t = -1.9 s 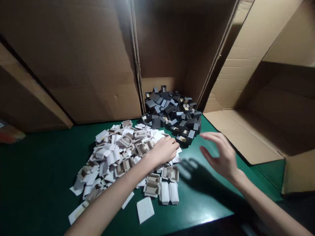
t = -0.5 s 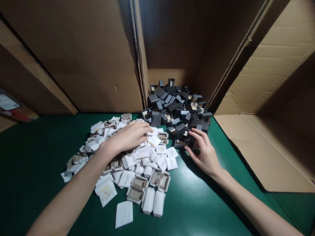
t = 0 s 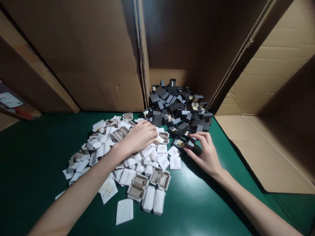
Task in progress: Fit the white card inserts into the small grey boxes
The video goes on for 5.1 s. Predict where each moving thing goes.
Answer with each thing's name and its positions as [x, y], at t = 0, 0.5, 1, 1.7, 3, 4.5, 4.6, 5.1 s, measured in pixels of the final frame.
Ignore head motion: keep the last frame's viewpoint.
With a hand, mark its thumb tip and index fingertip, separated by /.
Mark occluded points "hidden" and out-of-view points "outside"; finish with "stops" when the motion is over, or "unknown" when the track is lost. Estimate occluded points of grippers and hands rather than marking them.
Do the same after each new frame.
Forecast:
small grey hinged box: [185, 142] [196, 147] [189, 144] [183, 155] [184, 157] [183, 154] [183, 154] [181, 157]
creased white card insert: hidden [167, 134] [179, 146] [182, 148] [178, 155] [177, 156] stops
left hand: [156, 138]/[155, 139] [164, 132]/[165, 131] [177, 140]/[176, 140] [176, 144]/[176, 143] [175, 148]/[179, 148] [176, 149]/[174, 152] [178, 150]/[174, 153] [178, 153]/[177, 154]
right hand: [188, 148]/[191, 136] [203, 145]/[209, 134] [191, 149]/[192, 136] [186, 159]/[187, 147] [184, 163]/[183, 151] [186, 161]/[185, 149] stops

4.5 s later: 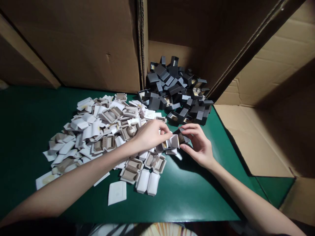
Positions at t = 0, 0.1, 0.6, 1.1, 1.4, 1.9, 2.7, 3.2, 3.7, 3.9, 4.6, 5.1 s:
small grey hinged box: [179, 140] [179, 140] [177, 143] [176, 143] [175, 143] [175, 144] [177, 148] [176, 135] [181, 140] [181, 140] [181, 142] [166, 120]
creased white card insert: [173, 142] [173, 143] [173, 143] [173, 143] [174, 144] [174, 146] [176, 148] [174, 135] [178, 143] [179, 141] [171, 129] [166, 120]
left hand: [173, 134]/[170, 138] [175, 136]/[170, 138] [175, 138]/[173, 140] [174, 138]/[172, 141] [173, 142]/[172, 139] [175, 139]/[170, 141] [180, 143]/[178, 140] [178, 130]/[174, 126] [181, 139]/[180, 133] [182, 140]/[182, 134] [178, 146]/[181, 135] [167, 124]/[169, 112]
right hand: [182, 147]/[183, 135] [182, 147]/[183, 134] [183, 148]/[183, 136] [184, 147]/[185, 135] [184, 147]/[184, 136] [186, 146]/[185, 135] [190, 144]/[190, 135] [192, 137]/[193, 134] [183, 142]/[181, 139] [182, 143]/[181, 138] [181, 145]/[180, 140] [191, 141]/[189, 131]

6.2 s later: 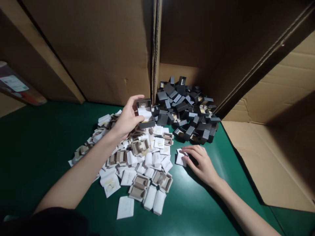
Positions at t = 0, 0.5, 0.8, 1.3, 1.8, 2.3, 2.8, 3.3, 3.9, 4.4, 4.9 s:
small grey hinged box: [145, 113] [131, 109] [123, 105] [124, 95] [147, 89] [150, 94] [156, 94] [161, 93] [159, 92] [155, 97] [155, 99]
creased white card insert: [145, 114] [130, 108] [122, 105] [124, 94] [147, 87] [151, 91] [156, 92] hidden hidden hidden hidden
folded white slotted insert: [168, 139] [168, 139] [168, 139] [167, 133] [178, 80] [174, 90] [169, 90] [167, 95] [158, 100] [153, 102] [154, 103]
left hand: [146, 119]/[144, 98] [132, 115]/[132, 88] [122, 110]/[122, 82] [124, 100]/[119, 70] [149, 94]/[143, 73] [154, 96]/[147, 78] [155, 89]/[155, 82] [157, 89]/[158, 78] [153, 86]/[158, 76] [151, 88]/[155, 82] [153, 89]/[155, 89]
right hand: [186, 159]/[182, 152] [186, 162]/[181, 157] [167, 149]/[167, 137] [167, 136]/[167, 132] [183, 83]/[186, 66] [177, 97]/[180, 85] [173, 103]/[176, 92] [168, 106]/[172, 96] [158, 112]/[158, 100] [161, 102]/[156, 97] [162, 105]/[157, 101]

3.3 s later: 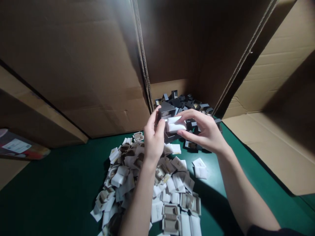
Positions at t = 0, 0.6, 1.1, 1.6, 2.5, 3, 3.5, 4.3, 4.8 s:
small grey hinged box: [168, 121] [167, 122] [162, 124] [162, 125] [166, 126] [165, 127] [165, 126] [165, 126] [180, 124]
folded white slotted insert: [176, 125] [170, 132] [163, 130] [163, 130] [166, 129] [167, 130] [167, 130] [165, 133] [199, 145]
left hand: [164, 119]/[160, 107] [160, 119]/[161, 107] [156, 118]/[157, 110] [157, 117]/[159, 114] [158, 122]/[161, 120] [157, 123]/[160, 120] [155, 120]/[160, 117] [159, 116]/[165, 117] [181, 121]/[177, 116]
right hand: [180, 134]/[181, 125] [174, 143]/[170, 133] [171, 130]/[164, 125] [172, 131]/[165, 127] [171, 127]/[170, 127] [170, 124]/[171, 126] [171, 123]/[169, 120] [169, 129]/[165, 127] [184, 134]/[182, 134]

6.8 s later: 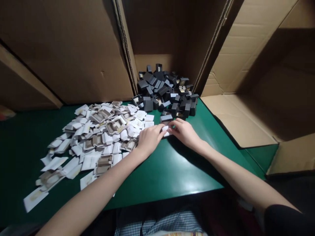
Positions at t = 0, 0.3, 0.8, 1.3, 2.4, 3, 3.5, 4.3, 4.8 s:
folded white slotted insert: [166, 130] [167, 131] [168, 132] [169, 132] [170, 133] [170, 133] [172, 135] [172, 135] [170, 132]
left hand: [165, 131]/[164, 127] [165, 132]/[165, 127] [165, 133]/[163, 130] [167, 134]/[163, 129] [166, 133]/[165, 131] [163, 133]/[163, 131] [167, 134]/[164, 130] [172, 137]/[170, 131] [164, 133]/[170, 127]
right hand: [169, 129]/[169, 127] [171, 130]/[171, 128] [171, 130]/[172, 129] [171, 130]/[171, 129] [174, 128]/[174, 131] [173, 129]/[174, 131] [174, 131]/[173, 129] [173, 130]/[174, 129] [179, 128]/[174, 127]

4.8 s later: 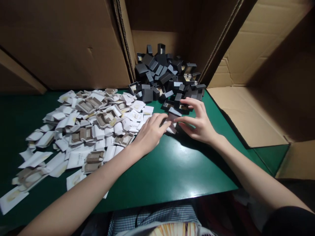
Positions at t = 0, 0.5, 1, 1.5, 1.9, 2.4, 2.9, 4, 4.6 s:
left hand: [163, 129]/[171, 122] [168, 131]/[170, 124] [168, 129]/[170, 125] [168, 127]/[171, 126] [169, 129]/[170, 125] [168, 130]/[164, 132] [169, 131]/[167, 130] [170, 136]/[173, 129] [166, 137]/[174, 130]
right hand: [182, 124]/[176, 122] [175, 128]/[172, 127] [174, 126]/[171, 125] [174, 126]/[172, 126] [175, 126]/[173, 126] [174, 127]/[175, 128] [174, 128]/[176, 130] [177, 127]/[177, 128] [183, 125]/[176, 126]

